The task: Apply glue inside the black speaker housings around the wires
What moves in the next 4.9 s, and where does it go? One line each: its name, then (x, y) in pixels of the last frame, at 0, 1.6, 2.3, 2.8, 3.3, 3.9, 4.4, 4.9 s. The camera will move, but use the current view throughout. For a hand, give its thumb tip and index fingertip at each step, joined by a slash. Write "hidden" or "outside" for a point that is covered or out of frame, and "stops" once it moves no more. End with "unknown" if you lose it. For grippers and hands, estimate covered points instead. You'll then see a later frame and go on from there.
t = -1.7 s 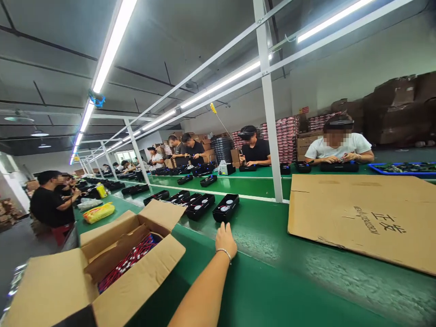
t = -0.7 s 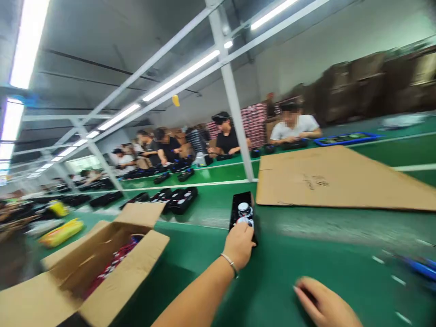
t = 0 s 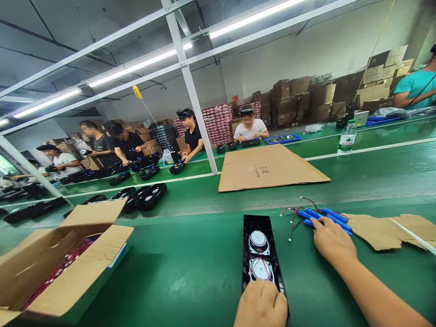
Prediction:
translucent glue bottle: hidden hidden (372, 240) (356, 228) (343, 217) (276, 210) (251, 201) (250, 203)
blue battery with wires: (312, 223) (251, 220) (252, 220) (252, 219) (252, 220) (252, 220) (251, 221) hidden
left hand: (281, 300)/(278, 300) (247, 246)/(247, 232) stops
right hand: (320, 229)/(313, 222) (253, 218)/(249, 217) unknown

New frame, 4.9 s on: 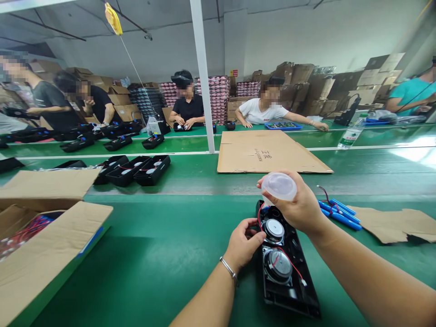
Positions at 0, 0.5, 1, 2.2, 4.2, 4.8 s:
black speaker housing: (285, 257) (284, 257) (283, 258) (280, 257) (285, 249) (250, 151)
translucent glue bottle: (278, 188) (276, 190) (275, 192) (290, 191) outside hidden
blue battery with wires: hidden hidden hidden (262, 208) (273, 204) (250, 140)
left hand: (266, 235)/(259, 221) (262, 229)/(259, 222) (266, 235)/(259, 222) (260, 234)/(257, 223) (261, 226)/(255, 218) unknown
right hand: (264, 194)/(271, 176) (261, 197)/(268, 180) (260, 199)/(267, 182) (276, 194)/(284, 180) (289, 296)/(281, 280) (250, 167)/(248, 159)

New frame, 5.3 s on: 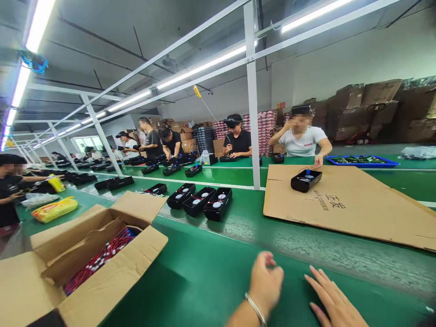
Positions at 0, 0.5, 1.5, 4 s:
black speaker housing: (218, 203) (228, 201) (317, 290) outside
black speaker housing: (199, 201) (199, 201) (199, 201) outside
left hand: (277, 266)/(272, 253) (234, 224)/(234, 216) (229, 215)/(227, 208) (281, 315)/(274, 280)
right hand: (312, 300)/(303, 275) (308, 295)/(306, 270) (337, 284)/(343, 263) (380, 322)/(364, 302)

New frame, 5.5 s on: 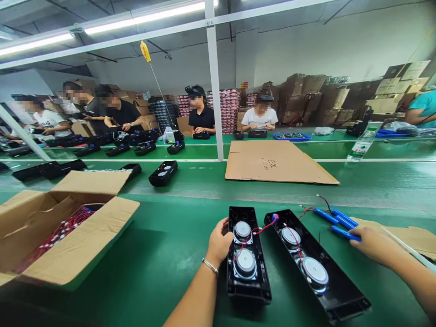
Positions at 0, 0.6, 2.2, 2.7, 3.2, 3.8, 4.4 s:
translucent glue bottle: (419, 257) (419, 257) (419, 257) (419, 257) (342, 212) (247, 205) (236, 206)
blue battery with wires: (345, 233) (245, 200) (232, 212) (235, 211) (234, 211) (230, 211) hidden
right hand: (350, 239)/(350, 239) (248, 208)/(245, 202) (273, 200)/(268, 191) unknown

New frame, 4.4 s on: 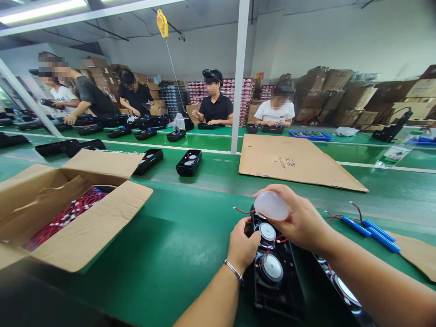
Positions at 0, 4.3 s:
black speaker housing: (275, 260) (350, 130)
left hand: (257, 233)/(253, 218) (363, 237)/(359, 238)

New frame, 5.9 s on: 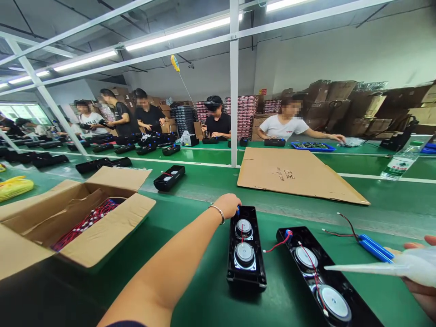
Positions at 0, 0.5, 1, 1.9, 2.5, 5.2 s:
black speaker housing: (245, 247) (245, 246) (244, 247) (244, 245) (244, 246) (283, 154)
translucent glue bottle: hidden hidden (358, 231) (245, 206) (245, 208) (432, 253)
blue battery with wires: (237, 212) (236, 212) (235, 211) (232, 208) (232, 209) (284, 148)
left hand: (237, 209)/(240, 208) (236, 210)/(240, 209) (235, 209)/(236, 203) (238, 234)/(228, 221) (237, 236)/(227, 222) (348, 321)/outside

